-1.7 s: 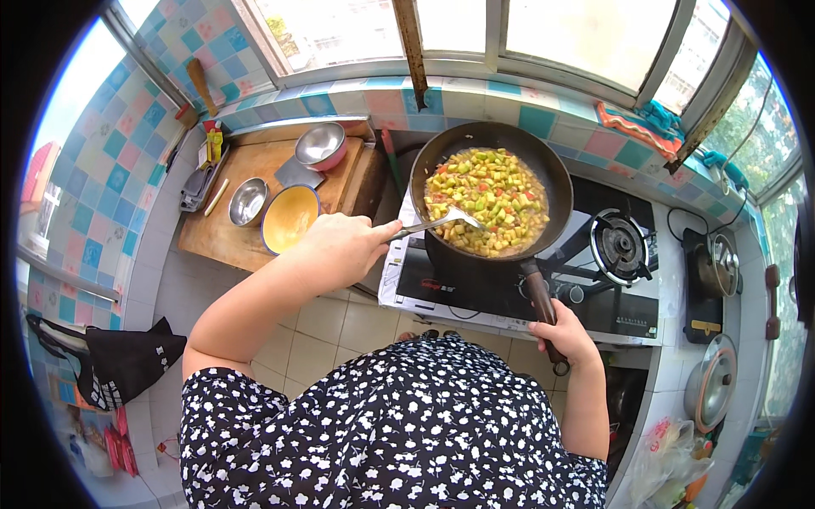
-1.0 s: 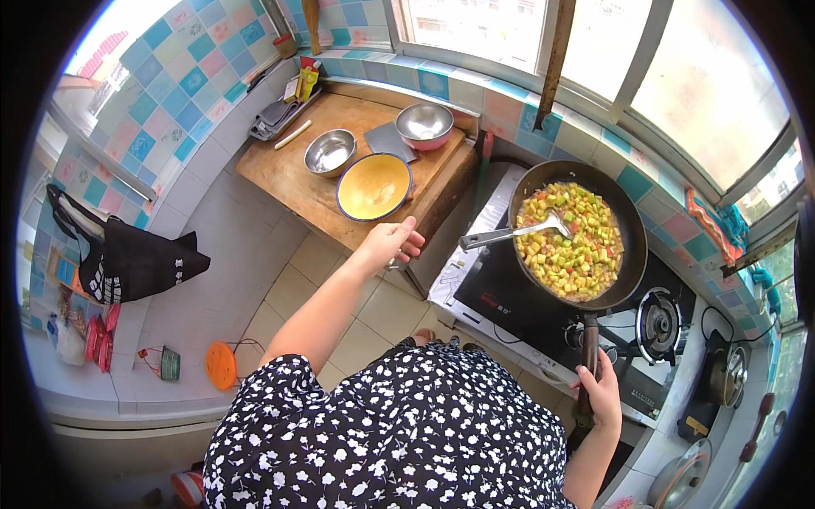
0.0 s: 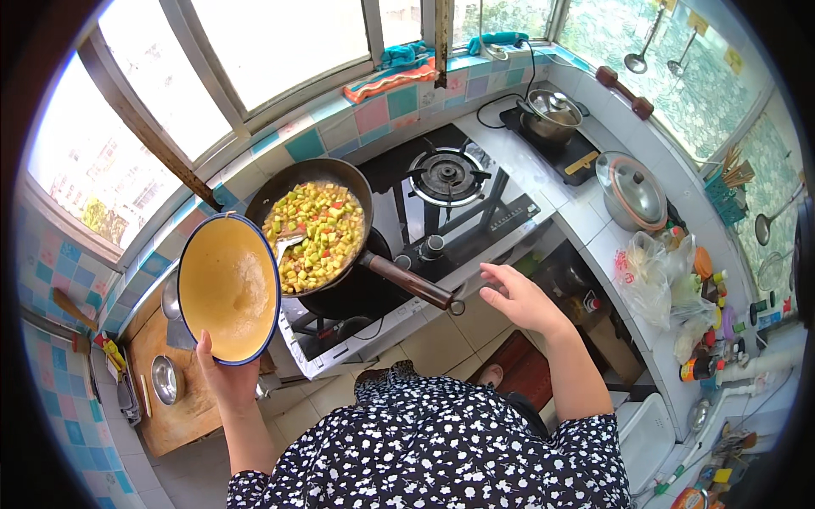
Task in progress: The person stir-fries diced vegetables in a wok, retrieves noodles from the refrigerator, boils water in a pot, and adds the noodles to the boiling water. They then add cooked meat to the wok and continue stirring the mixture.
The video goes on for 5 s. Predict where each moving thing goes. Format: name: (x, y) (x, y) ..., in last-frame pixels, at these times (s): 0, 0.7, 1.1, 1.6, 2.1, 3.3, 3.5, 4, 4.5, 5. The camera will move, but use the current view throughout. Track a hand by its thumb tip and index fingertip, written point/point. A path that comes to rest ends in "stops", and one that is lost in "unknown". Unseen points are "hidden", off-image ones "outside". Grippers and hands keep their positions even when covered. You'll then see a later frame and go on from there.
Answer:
yellow enamel bowl with blue rim: (228, 289) (566, 165) (536, 107) (514, 120) (541, 102) (550, 112) (548, 108) (518, 115) (511, 125) (515, 110)
small glass pot lid with knob: (554, 108) (554, 108) (551, 108) (551, 112) (623, 130) (646, 158) (634, 150) (563, 117) (548, 116) (553, 107)
left hand: (205, 331)/(220, 306) (535, 164)/(541, 174) (522, 120)/(520, 123) (492, 130)/(495, 138) (512, 95)/(504, 99) (526, 104)/(521, 107) (522, 102)/(516, 105) (488, 109)/(480, 112) (479, 125)/(472, 128) (486, 119)/(485, 120)
right hand: (485, 293)/(485, 267) (609, 197)/(603, 191) (563, 112)/(562, 102) (557, 102)/(556, 93) (629, 121)/(631, 113) (654, 152)/(656, 146) (642, 143)/(644, 138) (570, 111)/(570, 104) (551, 108)/(553, 103) (593, 115)/(579, 115)

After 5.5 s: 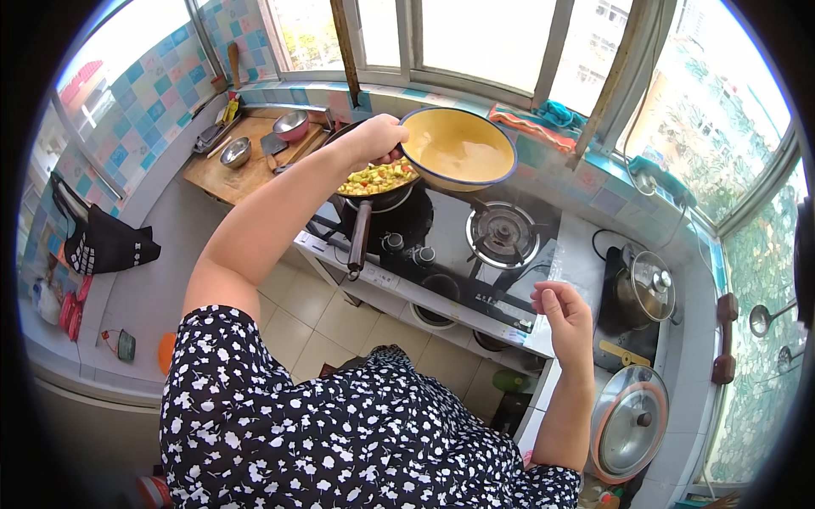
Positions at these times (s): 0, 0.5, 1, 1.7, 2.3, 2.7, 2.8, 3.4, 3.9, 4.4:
metal spatula: (328, 163) (328, 163) (342, 166) (376, 142) (380, 149) (373, 155) (371, 156) (372, 155) (390, 161) (397, 186)
yellow enamel bowl with blue rim: (457, 148) (302, 121) (280, 133) (333, 144) (355, 144) (357, 149) (358, 150) (354, 146) (353, 129) (328, 126)
left hand: (406, 139)/(405, 146) (270, 126)/(271, 129) (258, 135)/(259, 139) (309, 144)/(310, 149) (329, 146)/(331, 149) (332, 142)/(332, 144) (332, 144)/(331, 146) (333, 137)/(330, 137) (336, 119)/(335, 116) (306, 135)/(308, 139)
right hand: (543, 290)/(534, 286) (292, 178)/(300, 198) (311, 168)/(311, 172) (385, 155)/(395, 144) (398, 169)/(390, 146) (392, 165)/(390, 148) (389, 165)/(388, 150) (389, 172)/(389, 155) (408, 181)/(412, 165) (417, 194)/(420, 184)

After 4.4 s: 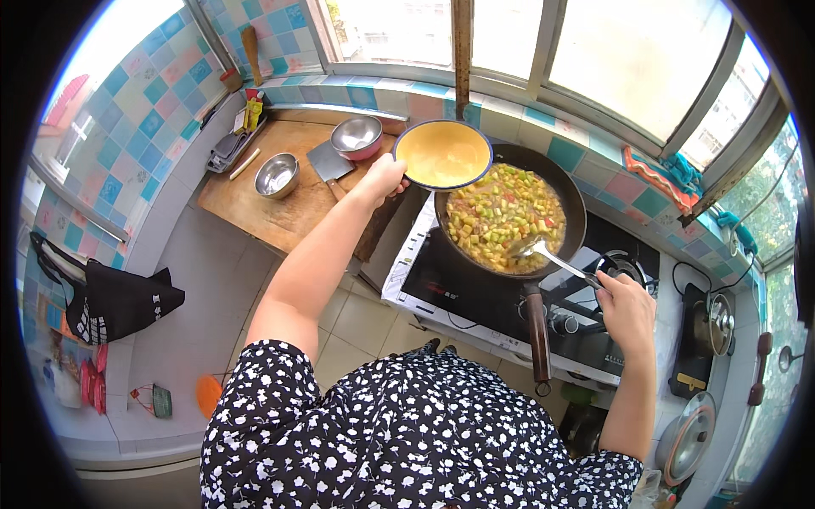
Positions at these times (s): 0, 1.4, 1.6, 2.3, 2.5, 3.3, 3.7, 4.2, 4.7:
metal spatula: (560, 262) (552, 227) (551, 235) (552, 247) (551, 256) (556, 276) stops
yellow enamel bowl with blue rim: (442, 155) (303, 206) stops
stainless steel bowl: (278, 176) (278, 176) (278, 176) (278, 176) (278, 176) (278, 176) (282, 176) (253, 180) (275, 205)
steel bowl with pink exterior: (357, 137) (357, 137) (357, 137) (357, 137) (357, 137) (357, 137) (357, 137) (366, 124) (378, 319)
left hand: (406, 165)/(409, 170) (311, 271)/(317, 266) (323, 272)/(329, 266) (335, 278)/(342, 273) (326, 282)/(333, 277) (262, 207)/(265, 214) (283, 200)/(288, 197) (250, 211)/(260, 205) (254, 220)/(280, 220)
right hand: (604, 291)/(604, 276) (585, 266)/(588, 249) (591, 274)/(593, 259) (595, 279)/(598, 266) (584, 284)/(590, 269) (594, 292)/(602, 271) (392, 159)/(408, 165) (379, 150)/(384, 144) (379, 360)/(397, 342)

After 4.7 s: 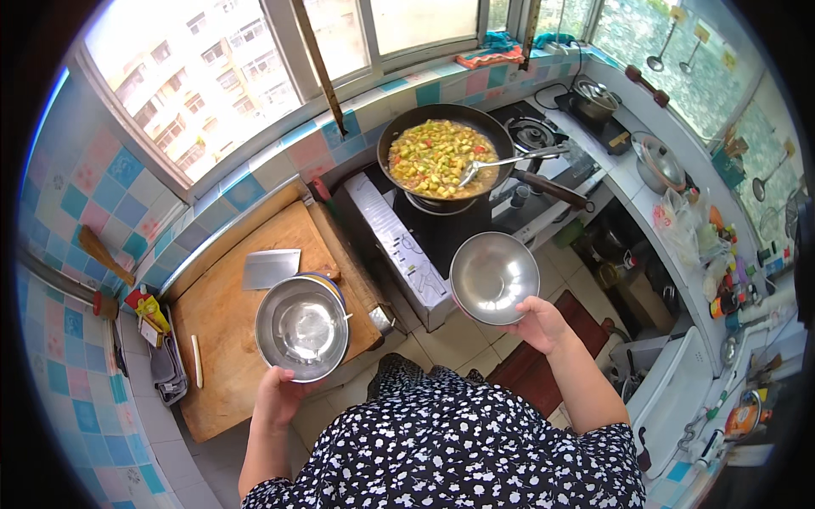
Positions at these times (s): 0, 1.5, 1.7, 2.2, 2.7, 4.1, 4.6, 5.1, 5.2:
stainless steel bowl: (302, 328) (721, 358) (714, 356) (712, 366) (703, 340) (720, 330) (720, 330) (715, 338) (713, 344)
steel bowl with pink exterior: (494, 277) (688, 424) (701, 426) (710, 439) (699, 418) (700, 386) (707, 349) (707, 298) (704, 294)
left hand: (289, 373)/(303, 350) (710, 358)/(728, 348) (719, 350)/(720, 337) (720, 354)/(714, 348) (705, 333)/(698, 330) (692, 378)/(690, 377) (715, 338)/(709, 342) (695, 299)/(696, 300) (691, 296)/(693, 297)
right hand: (518, 307)/(502, 291) (689, 430)/(680, 448) (703, 431)/(702, 448) (715, 448)/(705, 456) (698, 432)/(689, 435) (696, 405)/(682, 399) (694, 371)/(687, 367) (694, 351)/(691, 351) (691, 361)/(688, 360)

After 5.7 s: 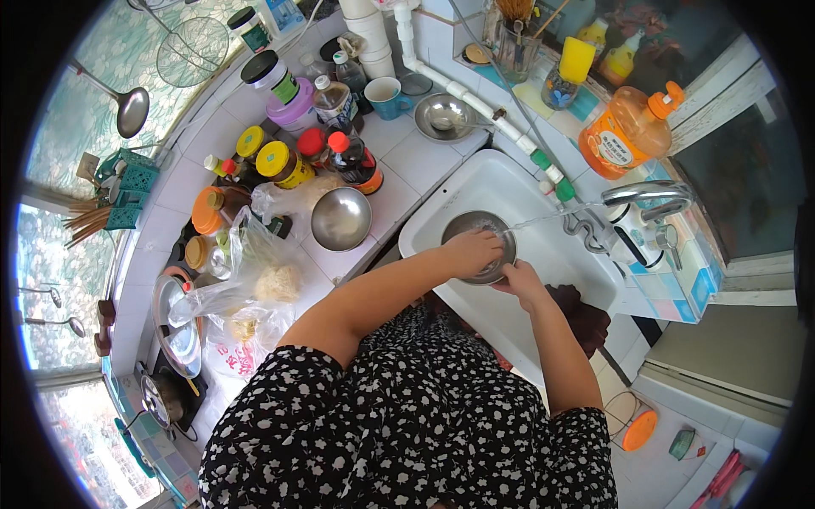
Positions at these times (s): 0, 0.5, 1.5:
stainless steel bowl: (479, 246) (502, 246) (503, 246)
left hand: (485, 262)/(496, 257) (508, 254)/(516, 246) (492, 277)/(495, 270)
right hand: (502, 267)/(495, 266) (517, 269)/(506, 269) (516, 254)/(509, 260)

